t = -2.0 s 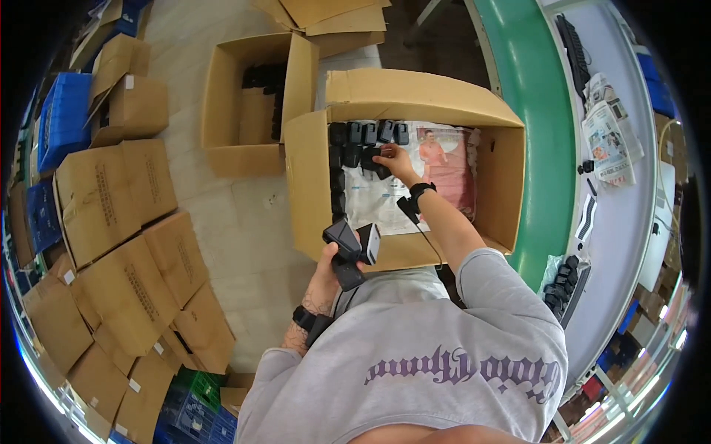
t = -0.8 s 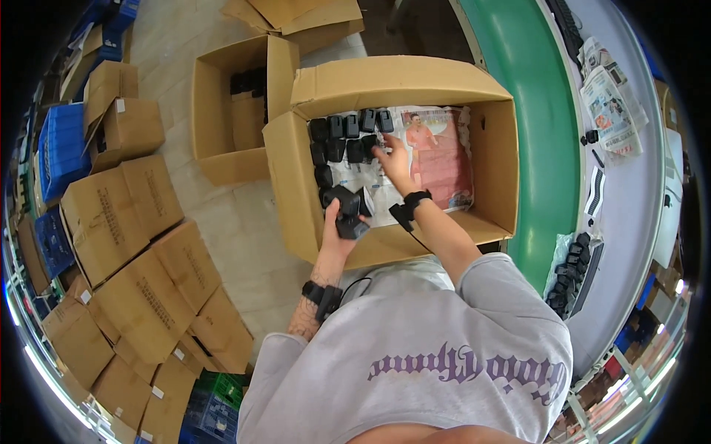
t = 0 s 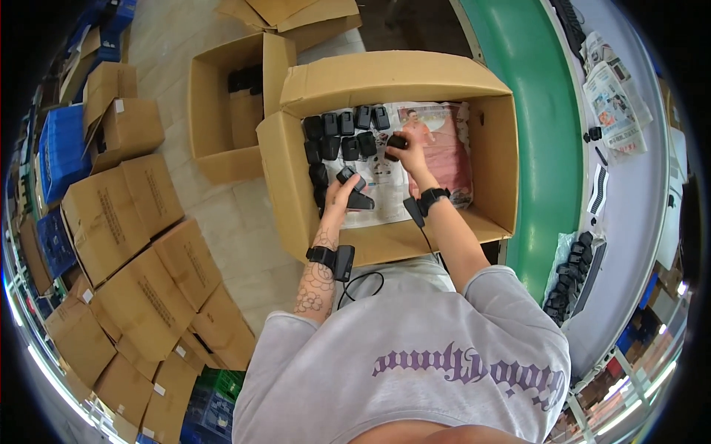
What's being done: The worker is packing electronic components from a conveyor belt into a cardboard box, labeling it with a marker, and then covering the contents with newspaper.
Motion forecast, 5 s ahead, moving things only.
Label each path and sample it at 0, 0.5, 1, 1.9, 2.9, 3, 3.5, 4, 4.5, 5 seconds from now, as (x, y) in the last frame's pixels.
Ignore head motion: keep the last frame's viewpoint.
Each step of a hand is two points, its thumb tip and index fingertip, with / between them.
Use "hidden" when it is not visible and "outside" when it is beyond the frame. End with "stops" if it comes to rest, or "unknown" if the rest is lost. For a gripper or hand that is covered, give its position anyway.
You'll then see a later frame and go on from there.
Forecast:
black plastic housing: (396, 145) (383, 139) stops
black plastic housing: (349, 179) (338, 175) (338, 170) (332, 173) stops
black plastic housing: (360, 201) (354, 195) (357, 189) (363, 173) (350, 172) stops
black plastic housing: hidden hidden hidden hidden hidden hidden hidden hidden (570, 295) (578, 259)
left hand: (354, 171)/(359, 173) (348, 176)/(346, 180) (343, 173)/(340, 180) (349, 183)/(345, 181) (334, 173)/(331, 169) (337, 170)/(332, 160) (544, 262)/(552, 253) (561, 287)/(574, 291) (562, 289)/(570, 289) (576, 249)/(566, 254)
right hand: (387, 150)/(394, 132) (386, 146)/(399, 130) (381, 167)/(379, 163) (356, 179)/(370, 173) (413, 191)/(413, 184) (478, 217)/(477, 211) (541, 304)/(544, 312) (551, 293)/(566, 300) (550, 295)/(559, 298) (572, 301)/(573, 300)

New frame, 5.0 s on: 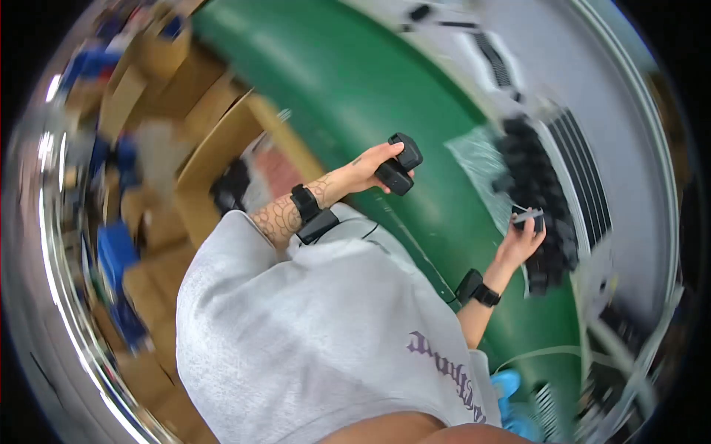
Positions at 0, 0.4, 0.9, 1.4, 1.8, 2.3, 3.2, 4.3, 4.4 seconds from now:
pair of black plastic housings: (528, 220) (273, 189) (258, 189) (255, 195) (244, 198) (244, 198) (244, 198) hidden hidden
black plastic housing: (405, 151) (224, 243) (185, 260) (189, 245) (215, 236) (263, 214) (257, 221) hidden hidden
black plastic housing: (393, 176) (240, 259) (198, 274) (201, 260) (232, 251) (239, 239) (249, 226) hidden hidden
left hand: (400, 143)/(409, 159) (219, 244)/(235, 241) (185, 265)/(199, 258) (192, 245)/(203, 243) (223, 234)/(233, 233) (232, 224)/(243, 232) (254, 231)/(244, 228) (250, 210)/(252, 205) (241, 207)/(245, 198)
right hand: (529, 218)/(540, 216) (275, 181)/(276, 171) (255, 198)/(263, 183) (255, 193)/(260, 180) (222, 233)/(223, 225) (268, 221)/(270, 207) (257, 212)/(265, 209) (283, 197)/(285, 199) (294, 201)/(297, 203)

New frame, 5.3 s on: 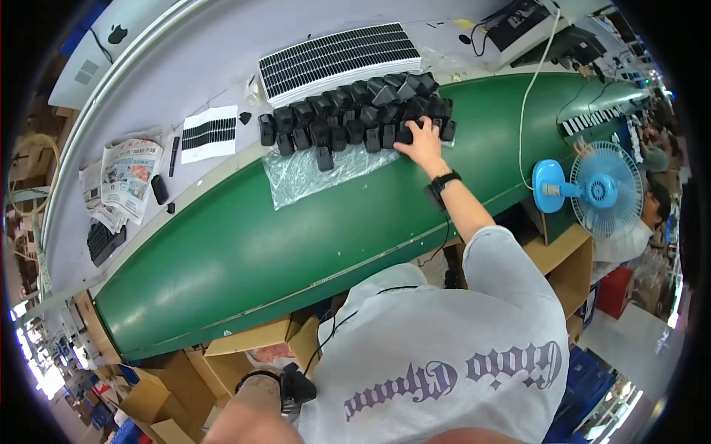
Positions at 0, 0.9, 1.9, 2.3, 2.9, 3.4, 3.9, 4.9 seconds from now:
bunch of black plastic housings: (409, 132) (425, 189) (425, 196) (428, 198) (426, 194) (394, 212) (306, 386) (301, 350)
bunch of black plastic housings: hidden (328, 130) (326, 132) (310, 134) (329, 154) (289, 324) outside outside
left hand: outside (348, 144)/(340, 126) (342, 142)/(328, 125) (324, 131)/(305, 133) (348, 163)/(334, 153) (278, 315)/(281, 305) outside outside
right hand: (396, 145)/(403, 122) (414, 189)/(431, 181) (412, 197)/(428, 187) (417, 199)/(431, 190) (415, 196)/(426, 186) (393, 194)/(390, 198) (308, 397)/(303, 381) (308, 350)/(296, 347)

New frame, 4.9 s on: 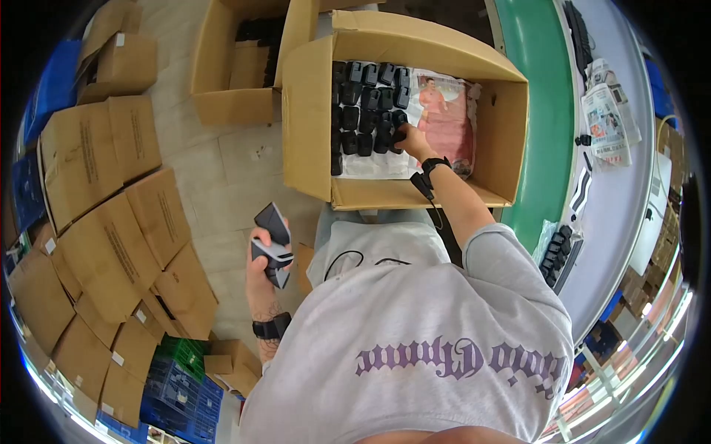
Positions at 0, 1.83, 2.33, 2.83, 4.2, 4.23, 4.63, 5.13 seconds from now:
bunch of black plastic housings: (394, 134) (351, 164) hidden hidden hidden hidden hidden hidden
bunch of black plastic housings: (272, 244) (320, 243) (352, 198) (291, 248) (374, 164) (375, 166) hidden hidden
left hand: (260, 259)/(265, 243) (333, 237)/(324, 226) (359, 182)/(349, 168) (278, 215)/(290, 204) (340, 173)/(351, 165) (340, 173)/(352, 166) (322, 167)/(331, 166) (319, 163)/(323, 158)
right hand: (395, 147)/(398, 129) (348, 164)/(355, 167) (366, 201)/(358, 172) (358, 169)/(365, 172) (369, 168)/(383, 169) (369, 167)/(383, 170) (430, 161)/(428, 149) (538, 253)/(540, 255)

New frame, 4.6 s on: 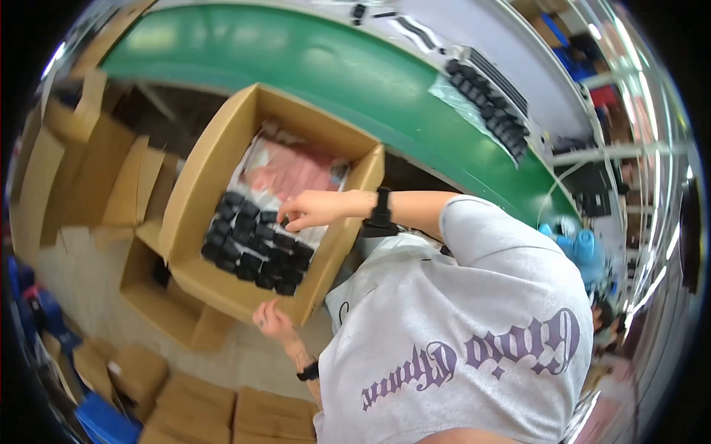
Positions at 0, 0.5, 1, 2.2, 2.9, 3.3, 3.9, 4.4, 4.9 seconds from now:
pair of black plastic housings: hidden hidden (469, 75) (305, 222) (300, 229) (300, 235) (300, 235) hidden hidden
left hand: (273, 307)/(274, 301) (267, 309)/(266, 303) (311, 298)/(301, 298) (315, 265)/(313, 271) (321, 267)/(315, 270) (313, 268)/(312, 269) (281, 214)/(276, 206) (281, 220)/(273, 223) (419, 108)/(419, 98)
right hand: (293, 232)/(286, 223) (467, 110)/(472, 107) (467, 81)/(473, 76) (320, 229)/(313, 214) (299, 227)/(301, 218) (309, 188)/(304, 177) (437, 165)/(432, 162) (490, 191)/(485, 187) (504, 201)/(503, 200)

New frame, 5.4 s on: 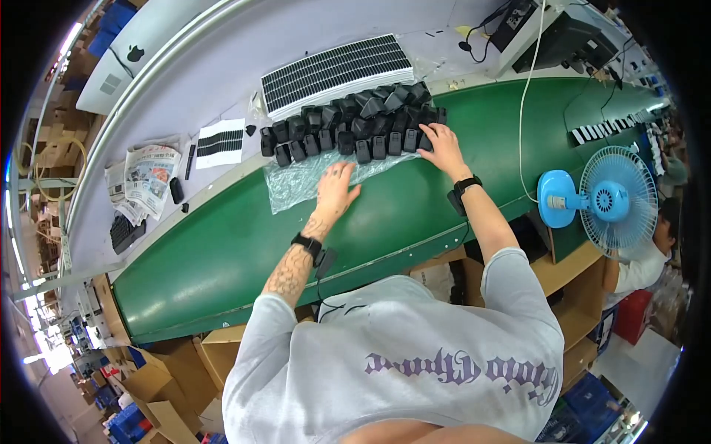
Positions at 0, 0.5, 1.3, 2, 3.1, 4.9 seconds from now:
pair of black and grey housings: (418, 140) (418, 140) (415, 142) (410, 148) (412, 170) (429, 219)
bunch of black plastic housings: (379, 147) (379, 147) (386, 145) (381, 153) (384, 162) (386, 163)
left hand: (357, 187)/(352, 164) (382, 163)/(378, 135) (393, 159)/(390, 133) (387, 170)/(391, 157) (388, 175)/(390, 155) (391, 175)/(387, 151)
right hand: (422, 150)/(424, 126) (412, 157)/(410, 129) (412, 159)/(414, 132) (408, 165)/(410, 140) (399, 181)/(416, 160) (445, 195)/(428, 205)

